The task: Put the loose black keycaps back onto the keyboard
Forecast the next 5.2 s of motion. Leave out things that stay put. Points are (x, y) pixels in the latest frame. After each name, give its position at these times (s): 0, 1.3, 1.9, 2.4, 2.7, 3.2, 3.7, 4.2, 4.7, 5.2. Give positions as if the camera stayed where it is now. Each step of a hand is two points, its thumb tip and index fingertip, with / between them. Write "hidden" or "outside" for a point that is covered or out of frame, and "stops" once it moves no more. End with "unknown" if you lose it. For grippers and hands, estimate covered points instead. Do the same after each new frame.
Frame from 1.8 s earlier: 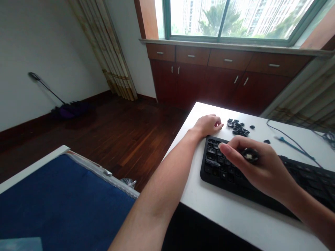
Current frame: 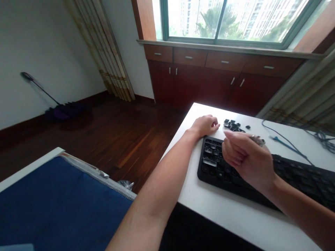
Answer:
black handheld multi-tool: (258, 142) (254, 124) (253, 128) (246, 129) (239, 123) (236, 120) (239, 121) (242, 122) (258, 120) (258, 121)
small black keycap: (226, 125) (226, 125) (226, 125) (226, 125) (224, 125) (222, 125) (222, 125) (221, 120) (234, 122) (236, 123)
left hand: (220, 125)/(217, 127) (221, 125)/(218, 125) (220, 125)/(218, 125) (220, 126)/(220, 124) (226, 128)/(231, 126) (227, 128)/(228, 126) (227, 128)/(226, 124) (229, 121)/(226, 119) (238, 127)/(239, 120) (238, 126)/(236, 123)
right hand: (235, 129)/(255, 157) (244, 125)/(242, 125) (243, 130)/(239, 127) (240, 130)/(234, 124) (236, 124)/(230, 117) (230, 123)/(228, 121) (231, 124)/(229, 122) (233, 125)/(232, 125) (242, 122)/(239, 121) (243, 124)/(238, 119)

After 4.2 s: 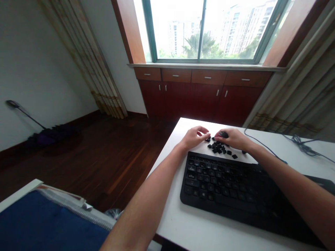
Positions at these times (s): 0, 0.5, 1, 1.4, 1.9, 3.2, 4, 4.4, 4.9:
black handheld multi-tool: (224, 135) (234, 133) (234, 135) (234, 135) (236, 137) (203, 153) (204, 158) (216, 140) (199, 134)
small black keycap: (205, 135) (215, 136) (216, 138) (216, 137) (216, 136) (191, 154) (193, 158) stops
left hand: (211, 135)/(209, 133) (218, 141)/(219, 135) (218, 140)/(217, 138) (219, 141)/(218, 137) (217, 142)/(217, 135) (192, 151)/(195, 151) (192, 159)/(195, 156) (188, 151)/(192, 149) (186, 148)/(189, 147)
right hand: (215, 138)/(216, 139) (220, 137)/(219, 135) (221, 139)/(217, 134) (220, 139)/(220, 136) (224, 136)/(220, 134) (194, 154)/(195, 158) (194, 159)/(195, 162) (195, 137)/(207, 148) (181, 128)/(195, 143)

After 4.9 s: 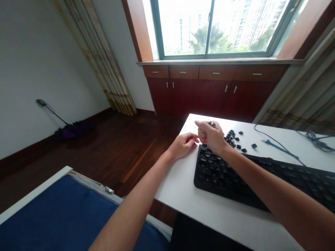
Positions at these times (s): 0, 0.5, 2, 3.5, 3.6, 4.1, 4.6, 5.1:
black handheld multi-tool: (213, 125) (275, 128) (263, 140) (329, 144) outside outside outside outside
small black keycap: hidden hidden (211, 131) (263, 164) (296, 193) outside outside outside
small black keycap: (254, 146) (254, 146) (255, 145) (260, 151) stops
left hand: (197, 140)/(200, 140) (208, 133)/(205, 133) (217, 134)/(212, 131) (277, 171)/(267, 162) (313, 205)/(300, 188) outside outside outside
right hand: (196, 120)/(208, 134) (257, 129)/(265, 136) (260, 147)/(253, 146) (308, 148)/(295, 145) outside/(328, 171) outside outside outside

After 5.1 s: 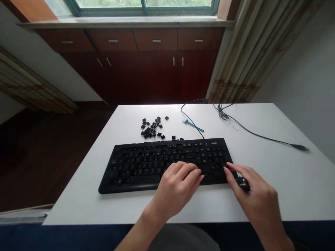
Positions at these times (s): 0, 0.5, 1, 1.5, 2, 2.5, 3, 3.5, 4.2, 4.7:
black handheld multi-tool: (243, 183) (228, 182) (229, 182) (234, 182) (232, 183) (236, 180) (245, 160) (201, 136) (196, 143) (201, 169)
small black keycap: (227, 167) (217, 168) (218, 168) (218, 166) (217, 166) (217, 165) hidden hidden hidden hidden
small black keycap: (174, 137) (174, 137) (174, 137) (174, 137) (174, 137) (174, 137) (174, 137) (174, 137) (179, 141) (184, 158)
left hand: (200, 180)/(203, 174) (177, 189)/(183, 185) (177, 191)/(183, 189) (177, 191)/(183, 189) (177, 191)/(183, 189) (177, 191)/(183, 189) (177, 191)/(183, 189) (176, 191)/(182, 191) (174, 188)/(179, 177) (177, 183)/(181, 172)
right hand: (227, 173)/(227, 165) (218, 172)/(220, 169) (217, 173)/(220, 173) (221, 174)/(219, 167) (221, 174)/(217, 167) (223, 172)/(223, 170) (228, 145)/(235, 169) (190, 136)/(190, 135) (183, 144)/(184, 143) (192, 164)/(181, 157)

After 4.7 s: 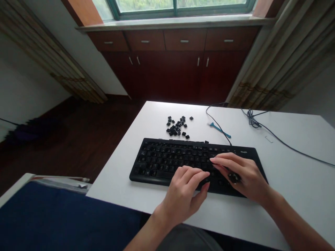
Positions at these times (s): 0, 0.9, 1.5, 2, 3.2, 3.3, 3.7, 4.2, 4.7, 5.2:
black handheld multi-tool: (234, 177) (236, 188) (227, 184) (228, 179) (209, 188) (206, 189) (205, 188) (203, 185) (204, 183) (195, 168)
small black keycap: (212, 162) (209, 179) (206, 173) (207, 168) (193, 172) (190, 173) (189, 172) (188, 171) (186, 172) hidden
left hand: (204, 186)/(210, 175) (201, 187)/(207, 177) (178, 185)/(184, 178) (181, 188)/(187, 183) (180, 188)/(186, 185) (180, 189)/(186, 185) (180, 191)/(185, 186) (180, 191)/(185, 187) (180, 191)/(186, 188) (172, 184)/(176, 179)
right hand: (222, 169)/(212, 160) (215, 183)/(215, 177) (212, 179)/(207, 170) (211, 175)/(209, 166) (204, 177)/(194, 172) (204, 177)/(192, 174) (203, 178)/(191, 174) (199, 177)/(188, 168) (198, 179)/(192, 177) (184, 155)/(197, 179)

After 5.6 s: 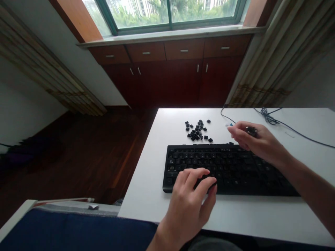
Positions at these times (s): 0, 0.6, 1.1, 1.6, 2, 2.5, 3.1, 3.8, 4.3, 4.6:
black handheld multi-tool: (251, 131) (212, 136) (240, 125) (244, 123) (245, 125) (243, 126) (244, 125) (226, 129) (220, 137) (220, 137)
small black keycap: (210, 140) (206, 138) (220, 121) (228, 112) (225, 119) (223, 122) (219, 119) (205, 141) stops
small black keycap: (206, 137) (215, 131) (223, 124) (232, 116) (229, 122) (227, 126) (226, 123) hidden hidden hidden
left hand: (211, 188)/(216, 179) (199, 139)/(200, 133) (206, 138)/(204, 136) (206, 139)/(208, 139) (211, 138)/(213, 132) (224, 125)/(226, 119) (220, 124)/(224, 116) (206, 146)/(206, 142) (203, 143)/(206, 139) (205, 144)/(208, 139)
right hand: (230, 131)/(236, 142) (206, 140)/(206, 137) (223, 119)/(220, 124) (234, 110)/(228, 116) (230, 116)/(227, 121) (228, 120)/(225, 125) (228, 118)/(221, 121) (218, 134)/(220, 133) (211, 144)/(207, 138) (210, 144)/(207, 139)

